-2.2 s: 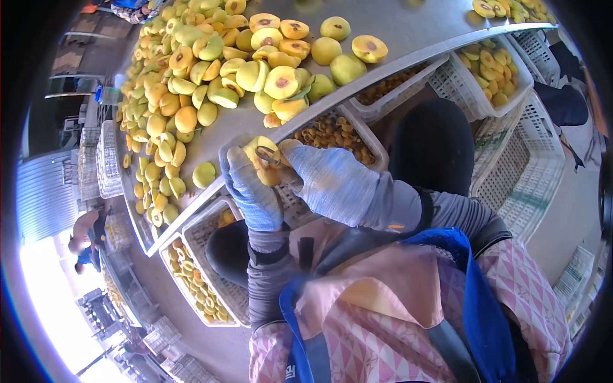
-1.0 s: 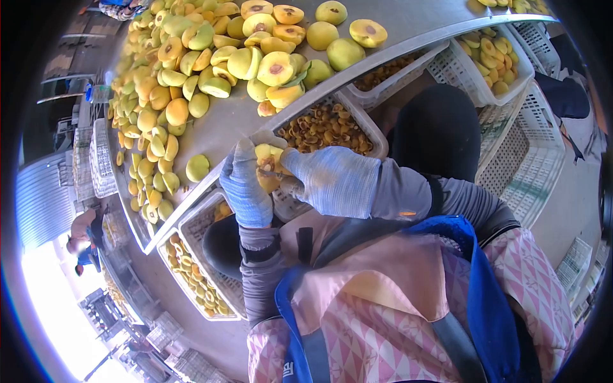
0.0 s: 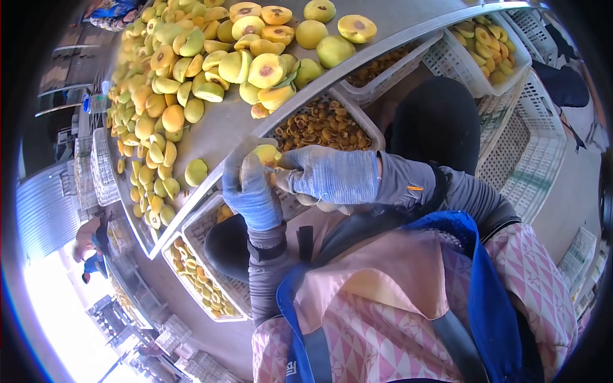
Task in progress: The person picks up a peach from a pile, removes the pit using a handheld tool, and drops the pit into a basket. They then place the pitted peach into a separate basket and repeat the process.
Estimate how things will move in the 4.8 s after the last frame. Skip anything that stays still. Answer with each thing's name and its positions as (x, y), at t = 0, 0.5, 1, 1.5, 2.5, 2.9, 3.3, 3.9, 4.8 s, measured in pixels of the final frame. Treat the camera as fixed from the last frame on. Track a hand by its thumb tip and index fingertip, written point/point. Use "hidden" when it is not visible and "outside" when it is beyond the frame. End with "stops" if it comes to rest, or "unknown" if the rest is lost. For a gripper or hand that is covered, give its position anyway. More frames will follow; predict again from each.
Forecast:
metal pitting tool: (278, 169) (280, 169) (283, 178) (294, 163) (279, 141) (265, 162) (268, 171) (268, 159) (272, 168)
yellow peach half: (267, 160) (272, 158) (215, 216) hidden hidden hidden hidden hidden hidden
greenish peach half: (209, 91) (209, 91) (209, 91) (209, 91) (256, 156) (255, 169) (259, 173) (264, 170) (263, 170)
left hand: (246, 155)/(250, 140) (254, 154)/(257, 140) (187, 210)/(204, 194) (190, 140)/(174, 116) (263, 160)/(243, 126) (217, 166)/(242, 141) (229, 164)/(254, 148) (225, 160)/(251, 142) (235, 160)/(256, 145)
right hand: (277, 186)/(280, 194) (279, 178)/(285, 175) (297, 183)/(289, 172) (303, 174)/(309, 164) (278, 158)/(276, 132) (277, 179)/(280, 156) (281, 188)/(285, 167) (276, 181)/(281, 160) (283, 188)/(289, 164)

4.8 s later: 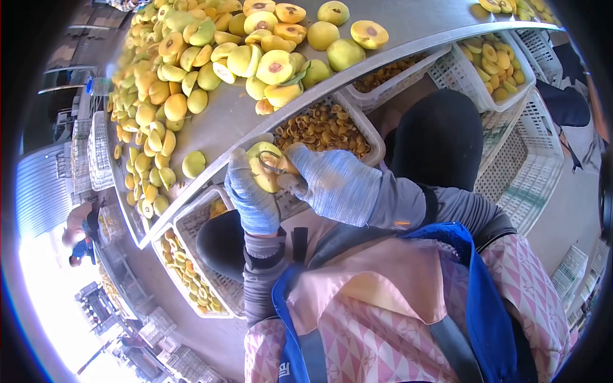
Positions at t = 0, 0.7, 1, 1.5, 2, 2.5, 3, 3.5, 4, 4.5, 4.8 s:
metal pitting tool: (275, 165) (276, 175) (277, 175) (282, 177) (280, 176) (286, 176) (286, 175) (296, 170) (282, 162) (270, 139) (269, 138)
greenish peach half: (265, 166) (271, 169) (274, 167) (278, 166) (275, 162) (278, 164) (249, 197) hidden hidden hidden hidden
orange peach half: (175, 107) (175, 107) (175, 107) (175, 107) (175, 107) (175, 107) (175, 107) (175, 107) (183, 116) (247, 146) (250, 149)
left hand: (237, 153)/(260, 140) (232, 150)/(265, 140) (235, 149)/(267, 139) (249, 144)/(274, 141) (254, 156)/(261, 139) (258, 158)/(265, 143) (215, 185)/(235, 172) (166, 198)/(154, 190) (191, 123)/(183, 106) (253, 142)/(233, 121) (222, 154)/(227, 128)
right hand: (285, 186)/(292, 161) (289, 190)/(295, 169) (287, 190)/(292, 172) (281, 190)/(290, 183) (281, 180)/(283, 179) (288, 180)/(297, 198) (286, 178)/(288, 178) (311, 178)/(312, 169) (294, 173)/(302, 159) (279, 156)/(286, 141) (282, 160)/(282, 139)

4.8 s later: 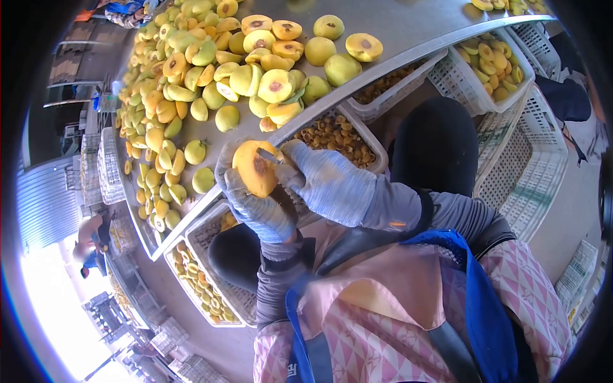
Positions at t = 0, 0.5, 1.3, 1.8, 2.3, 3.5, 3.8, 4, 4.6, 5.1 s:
metal pitting tool: (272, 157) (277, 178) (298, 190) (291, 171) (270, 147) (276, 173) (277, 172) (281, 178) (289, 183) (295, 184)
orange peach half: (255, 168) (268, 167) (193, 254) hidden hidden hidden hidden hidden hidden hidden
yellow peach half: (227, 90) (227, 90) (227, 90) (223, 86) (244, 139) (270, 169) (270, 166) (274, 171) (281, 168) (288, 168)
left hand: (228, 174)/(232, 149) (244, 160)/(252, 146) (184, 245)/(180, 241) (232, 97)/(216, 77) (247, 132)/(249, 121) (228, 156)/(263, 144) (226, 162)/(259, 144) (239, 152)/(269, 146) (257, 157)/(269, 149) (274, 152)/(284, 151)
right hand: (284, 177)/(284, 158) (289, 186)/(298, 173) (307, 196)/(316, 186) (306, 184)/(308, 168) (280, 165)/(284, 147) (291, 195)/(298, 175) (291, 192)/(297, 173) (295, 194)/(299, 175) (295, 195)/(296, 179) (301, 196)/(306, 180)

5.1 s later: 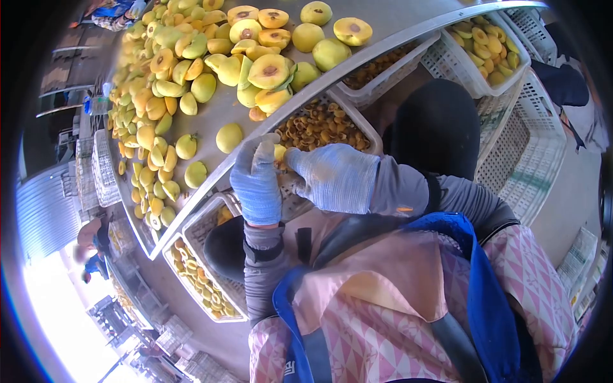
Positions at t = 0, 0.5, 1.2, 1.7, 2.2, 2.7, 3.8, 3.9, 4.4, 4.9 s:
metal pitting tool: (285, 172) (283, 173) (279, 183) (296, 187) (270, 160) (257, 157) (281, 173) (285, 174) (283, 170) (253, 135)
yellow peach half: (278, 156) (276, 156) (249, 177) hidden hidden hidden hidden hidden hidden hidden
yellow-green peach half: (229, 137) (229, 137) (229, 137) (229, 137) (213, 143) (246, 159) (247, 181) (206, 221) hidden hidden
yellow peach half: (188, 103) (188, 103) (188, 103) (188, 103) (188, 103) (188, 103) (188, 103) (188, 103) (188, 103) (226, 136)
left hand: (262, 141)/(273, 140) (249, 138)/(269, 136) (215, 158)/(244, 143) (180, 216)/(168, 209) (211, 139)/(216, 124) (222, 153)/(236, 136) (210, 170)/(239, 157) (184, 217)/(193, 199) (189, 129)/(173, 108) (195, 138)/(219, 119)
right hand: (292, 184)/(297, 168) (290, 184)/(292, 167) (283, 186)/(285, 196) (301, 197)/(308, 181) (275, 176)/(277, 156) (270, 178)/(278, 160) (281, 176)/(295, 182) (295, 183)/(303, 175) (303, 179)/(300, 167) (267, 153)/(270, 134)

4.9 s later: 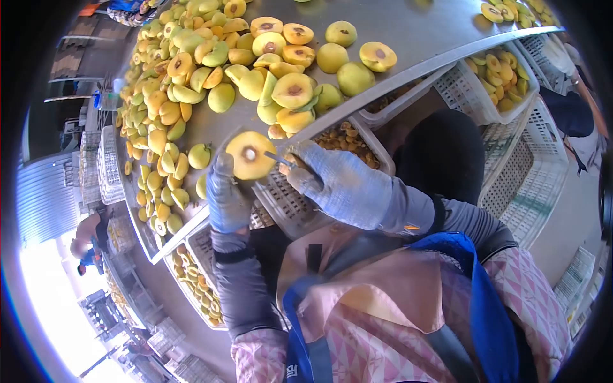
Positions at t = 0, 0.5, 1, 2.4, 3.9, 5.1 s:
metal pitting tool: (281, 159) (288, 172) (294, 194) (305, 193) (294, 154) (290, 176)
yellow peach half: (250, 155) (279, 179) (281, 187) (209, 251) hidden hidden
yellow-green peach half: (221, 98) (221, 98) (221, 98) (221, 98) (279, 176) (280, 180)
left hand: (219, 155)/(242, 136) (238, 170)/(266, 154) (242, 158)/(288, 160) (212, 244)/(191, 231) (243, 168)/(260, 142) (264, 174)/(258, 151)
right hand: (295, 179)/(298, 159) (298, 190)/(306, 173) (304, 211)/(309, 192) (317, 202)/(322, 191) (298, 176)/(302, 139) (302, 199)/(310, 180)

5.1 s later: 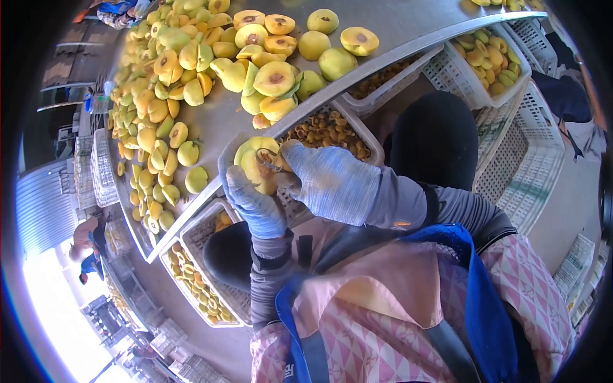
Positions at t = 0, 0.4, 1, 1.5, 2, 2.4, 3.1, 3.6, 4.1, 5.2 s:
metal pitting tool: (270, 161) (277, 170) (279, 176) (280, 176) (281, 181) (284, 183) (283, 185) (272, 200) (253, 236) (265, 199)
yellow-green peach half: (258, 164) (265, 165) (268, 166) (271, 166) (272, 171) (274, 170) (274, 174) (260, 193) (237, 232) (250, 197)
left hand: (243, 160)/(239, 139) (249, 154)/(257, 144) (238, 157)/(253, 144) (244, 155)/(261, 146) (237, 157)/(263, 142) (243, 155)/(264, 145) (247, 162)/(261, 149) (227, 183)/(246, 165) (212, 221)/(221, 200) (234, 195)/(244, 172)
right hand: (283, 183)/(290, 164) (283, 186)/(291, 167) (291, 191)/(294, 168) (287, 193)/(292, 166) (289, 192)/(292, 175) (291, 191)/(289, 175) (283, 198)/(283, 180) (276, 215)/(281, 195) (253, 253)/(257, 231) (269, 211)/(280, 196)

